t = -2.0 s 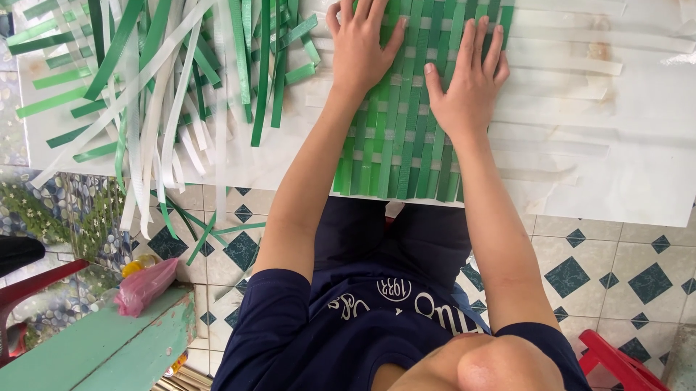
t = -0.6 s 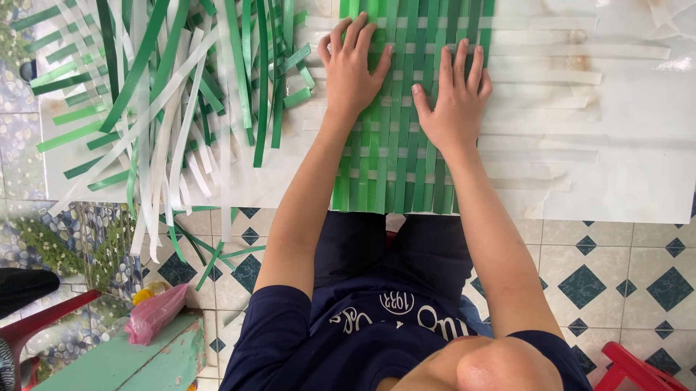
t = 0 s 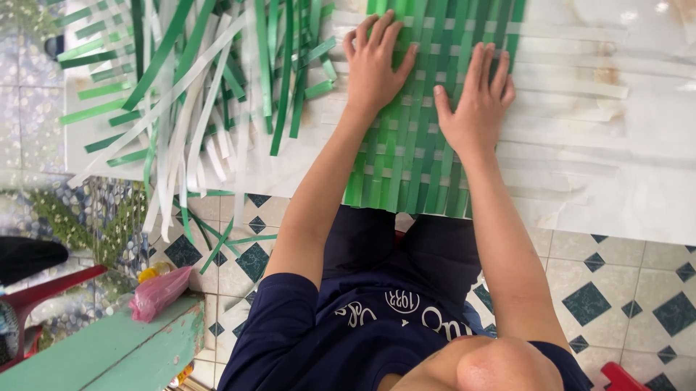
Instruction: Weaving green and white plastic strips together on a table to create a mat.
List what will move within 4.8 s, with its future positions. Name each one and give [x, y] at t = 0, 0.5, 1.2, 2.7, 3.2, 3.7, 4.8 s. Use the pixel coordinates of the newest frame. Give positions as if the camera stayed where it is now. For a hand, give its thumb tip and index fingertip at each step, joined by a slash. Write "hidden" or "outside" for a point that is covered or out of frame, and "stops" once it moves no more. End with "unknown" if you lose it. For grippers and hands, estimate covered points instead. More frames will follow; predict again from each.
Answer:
right hand: [437, 85]/[479, 46] [439, 87]/[470, 54] [436, 87]/[464, 55] [433, 87]/[461, 53] [432, 87]/[466, 50] [432, 88]/[463, 53] [432, 88]/[459, 56]

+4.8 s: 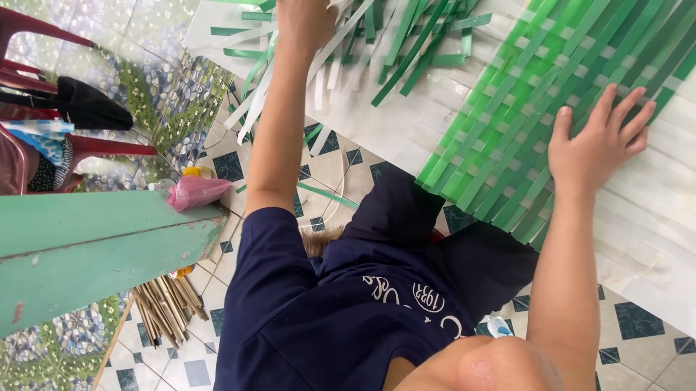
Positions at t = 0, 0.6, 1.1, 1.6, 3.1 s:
bunch of loose white and green strips: hidden [321, 40] [322, 32] [330, 39] [339, 15]

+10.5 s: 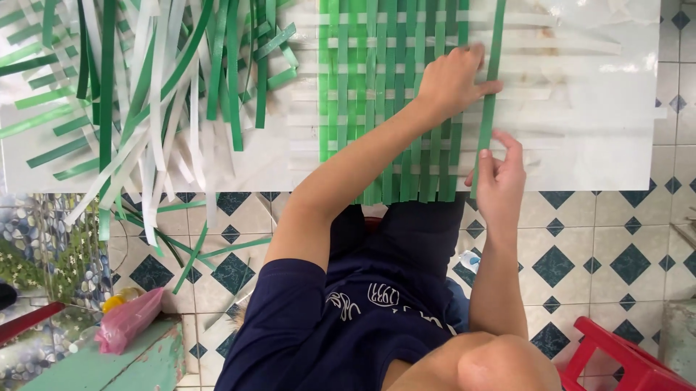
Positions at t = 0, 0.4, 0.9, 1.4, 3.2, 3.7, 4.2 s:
long green plastic strip: [492, 87] [481, 92] [471, 114] [463, 121] [477, 114] [484, 111] [485, 96]
left hand: [499, 85]/[479, 71] [490, 96]/[487, 57] [476, 90]/[460, 84] [471, 79]/[456, 87] unknown
right hand: [487, 150]/[489, 138] [482, 163]/[483, 136] [474, 173]/[472, 161] [462, 176]/[464, 168] [471, 174]/[466, 187] [479, 173]/[473, 172] [487, 192]/[488, 190]

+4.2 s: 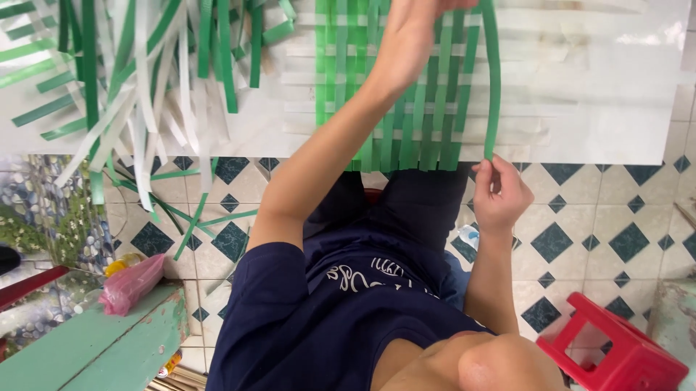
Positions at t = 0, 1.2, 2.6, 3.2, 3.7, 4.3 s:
long green plastic strip: [493, 54] [457, 115] [412, 173] [436, 69] [370, 69] [351, 70]
right hand: [488, 160]/[489, 159] [483, 172]/[433, 171] [393, 201]/[404, 162] [445, 167]/[427, 168] [429, 178]/[413, 177] [414, 197]/[406, 198]

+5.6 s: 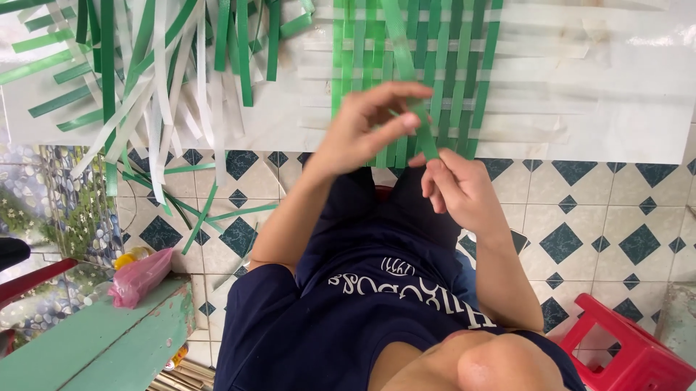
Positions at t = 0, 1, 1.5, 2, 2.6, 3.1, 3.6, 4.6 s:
long green plastic strip: [406, 67] [354, 57] [375, 57] [384, 76] [449, 80] [486, 115] [545, 123] [503, 80]
left hand: [412, 111]/[416, 86] [399, 87]/[409, 80] [407, 102]/[422, 98] [380, 69]/[382, 39] [463, 116]/[468, 107] [491, 132]/[490, 137] [491, 69]/[496, 40] [486, 74]/[476, 44]
right hand: [435, 161]/[445, 191] [407, 189]/[406, 202] [416, 215]/[426, 228] [468, 198]/[459, 219] [463, 182]/[448, 196] [482, 192]/[461, 220] [522, 145]/[518, 160] [503, 99]/[510, 63]

